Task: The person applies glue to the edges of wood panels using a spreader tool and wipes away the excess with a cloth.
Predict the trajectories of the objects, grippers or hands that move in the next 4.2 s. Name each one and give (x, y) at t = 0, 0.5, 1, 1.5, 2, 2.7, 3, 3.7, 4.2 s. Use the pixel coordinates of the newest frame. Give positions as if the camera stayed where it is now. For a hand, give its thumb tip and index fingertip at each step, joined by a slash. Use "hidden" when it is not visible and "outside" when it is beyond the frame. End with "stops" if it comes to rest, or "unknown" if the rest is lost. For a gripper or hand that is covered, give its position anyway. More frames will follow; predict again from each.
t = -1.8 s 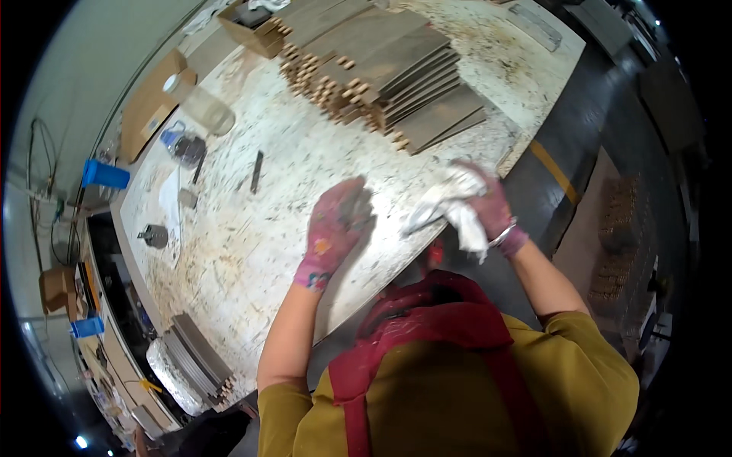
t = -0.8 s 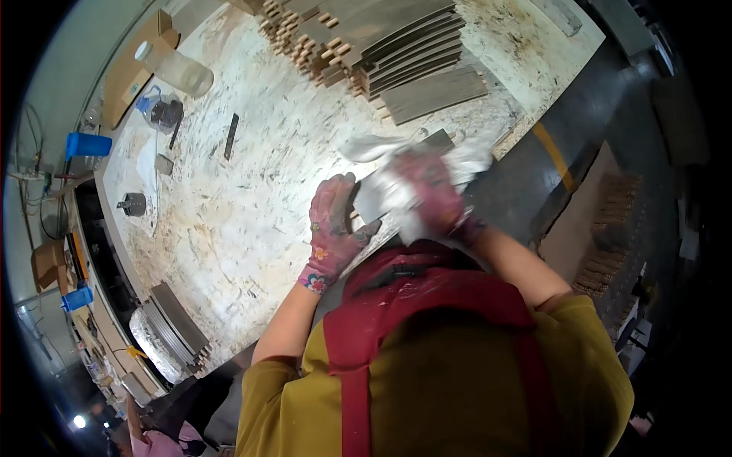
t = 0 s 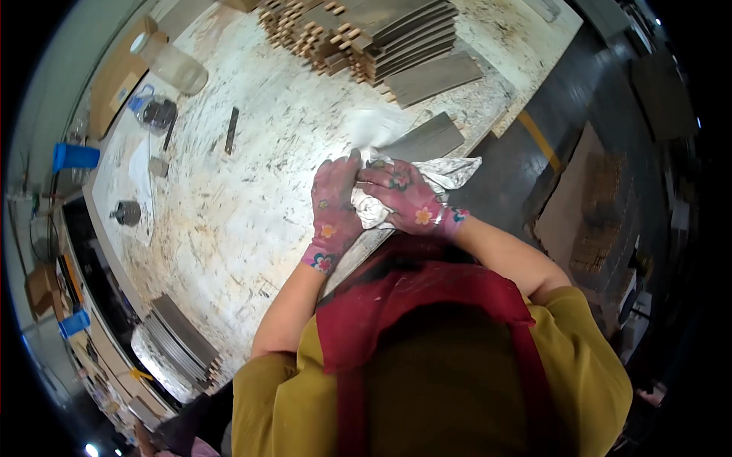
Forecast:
white cloth: (377, 197) (484, 142) (453, 134) (432, 129) (347, 187) (430, 148) (454, 155) (476, 105) (472, 95)
grey wood panel with dowels: (414, 149) (416, 157) (388, 183) (381, 187) (339, 200) (198, 290) (186, 330) stops
grey wood panel with dowels: (433, 79) (433, 79) (433, 79) (433, 79) (433, 79) (433, 79) (433, 79) (413, 121) (424, 132)
left hand: (381, 199)/(353, 156) (394, 207)/(388, 165) (339, 203)/(378, 204) (341, 204)/(357, 196) (319, 230)/(314, 207) (203, 297)/(195, 279) (194, 285)/(173, 259) (391, 155)/(370, 107) (391, 166)/(370, 122)
right hand: (388, 211)/(361, 189) (484, 145)/(485, 107) (449, 152)/(436, 124) (428, 145)/(419, 116) (368, 195)/(339, 173) (447, 155)/(436, 126) (462, 156)/(457, 125) (479, 90)/(480, 71) (480, 98)/(470, 74)

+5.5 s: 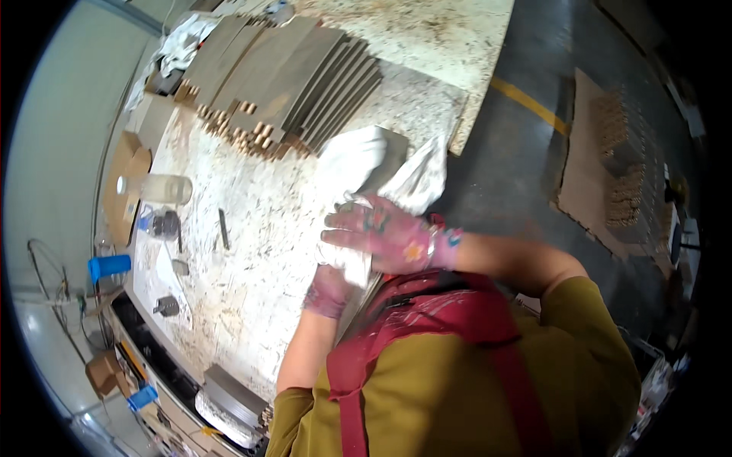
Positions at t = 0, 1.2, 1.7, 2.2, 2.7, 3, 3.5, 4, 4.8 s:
white cloth: (360, 183) (381, 184) (346, 189) (345, 190) (346, 190) (346, 190) (345, 188) (317, 243) (323, 251)
grey wood panel with dowels: (383, 166) (339, 212) (338, 235) (341, 237) (345, 234) (347, 235) (348, 233) (311, 249) (283, 282)
left hand: (357, 244)/(357, 216) (322, 239)/(353, 228) (312, 249)/(347, 239) (318, 254)/(331, 246) (340, 258)/(341, 245) (328, 251)/(336, 247) (338, 253)/(344, 244) (322, 284)/(278, 263) (181, 317)/(177, 316)
right hand: (370, 242)/(329, 224) (356, 219)/(340, 211) (350, 189)/(335, 174) (352, 194)/(337, 177) (355, 193)/(337, 176) (358, 190)/(337, 176) (355, 192)/(338, 175) (324, 244)/(303, 237) (337, 253)/(291, 234)

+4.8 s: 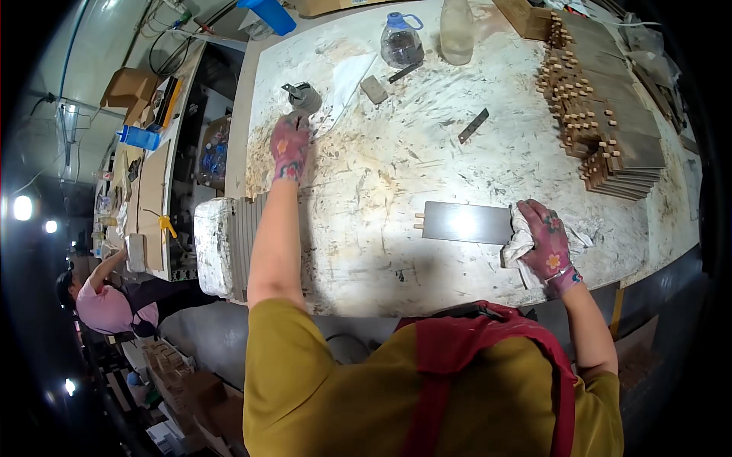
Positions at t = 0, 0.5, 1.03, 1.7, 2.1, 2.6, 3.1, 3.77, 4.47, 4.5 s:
thin spreader stick: hidden hidden (419, 206) (418, 199) (423, 203) (432, 190) (432, 190) (430, 186) (422, 198) (421, 198)
left hand: (307, 122)/(301, 117) (313, 116)/(304, 110) (415, 197)/(409, 197) (419, 195)/(417, 196) (417, 193)/(415, 194) (425, 194)/(427, 182) (426, 187)/(426, 182) (425, 191)/(423, 182) (418, 193)/(419, 189) (417, 195)/(417, 191)

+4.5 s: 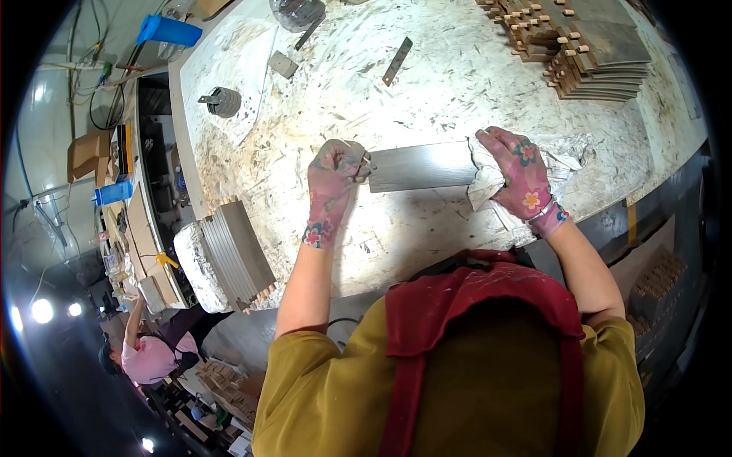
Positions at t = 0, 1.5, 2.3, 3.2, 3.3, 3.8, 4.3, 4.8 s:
white cloth: (485, 175) (517, 118) (410, 121) (414, 172) (423, 161) (463, 120) (422, 149) (452, 141)
grey wood panel with dowels: (422, 167) (425, 175) (437, 184) (454, 197) (452, 191) (449, 180) (450, 186) (442, 179)
thin spreader stick: (363, 159) (462, 162) hidden hidden hidden hidden hidden hidden
left hand: (357, 157)/(356, 152) (494, 219)/(504, 178) (485, 213)/(508, 191) (414, 197)/(407, 132) (415, 195)/(400, 127) (417, 192)/(395, 125) stops
right hand: (484, 191)/(480, 134) (508, 110)/(493, 69) (391, 109)/(377, 101) (428, 161)/(400, 163) (429, 151)/(396, 154) (458, 120)/(442, 105) (430, 150)/(414, 143) (449, 136)/(428, 115)

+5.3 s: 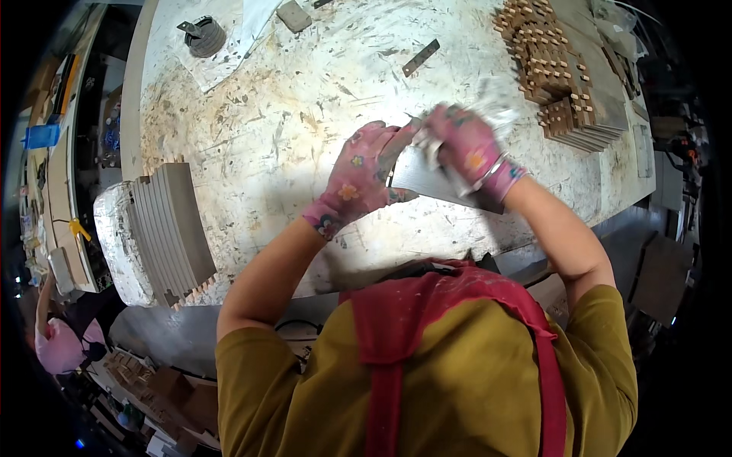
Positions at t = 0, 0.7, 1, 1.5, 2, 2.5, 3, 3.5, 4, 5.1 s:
white cloth: (440, 149) (460, 134) (423, 176) (522, 176) (516, 189) (518, 192) (574, 215) (574, 229) (561, 196) (526, 204)
grey wood panel with dowels: (444, 179) (447, 177) (450, 188) (453, 178) (417, 189) (176, 202) (206, 220) stops
grey wood panel with dowels: (609, 112) (609, 112) (609, 112) (609, 112) (609, 112) (609, 112) (609, 112) (609, 154) (532, 199) (519, 184)
left hand: (414, 191)/(410, 126) (415, 197)/(410, 129) (408, 195)/(406, 132) (415, 185)/(411, 122) (413, 219)/(420, 155) (200, 210)/(190, 172) (564, 136)/(580, 102) (579, 169)/(599, 107) (501, 219)/(512, 163) (479, 207)/(496, 162)
right hand: (444, 147)/(431, 125) (462, 134)/(449, 115) (422, 160)/(406, 135) (530, 165)/(526, 145) (521, 184)/(524, 165) (520, 198)/(527, 171) (580, 206)/(583, 188) (595, 216)/(588, 202) (555, 198)/(557, 184) (503, 204)/(501, 188)

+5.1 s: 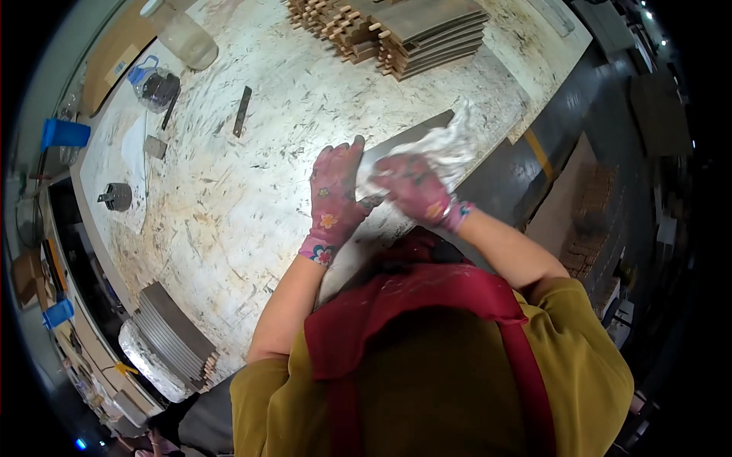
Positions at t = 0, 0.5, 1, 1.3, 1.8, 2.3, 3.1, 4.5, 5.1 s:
white cloth: (429, 154) (455, 127) (398, 157) (422, 110) (429, 82) (416, 83) (335, 175) (332, 170) (330, 169)
grey wood panel with dowels: (406, 143) (401, 151) (390, 139) (382, 165) (349, 164) (321, 192) (277, 201) stops
left hand: (378, 190)/(360, 142) (374, 189)/(362, 143) (331, 190)/(371, 189) (326, 191)/(366, 186) (296, 195)/(338, 190) (289, 239)/(280, 198) (142, 180)/(141, 176) (235, 223)/(232, 215) (234, 220)/(232, 216)
right hand: (405, 171)/(393, 157) (423, 141)/(418, 126) (371, 194)/(354, 176) (413, 134)/(403, 116) (436, 87)/(431, 75) (423, 94)/(413, 79) (353, 193)/(331, 168) (347, 185)/(327, 159) (346, 185)/(326, 159)

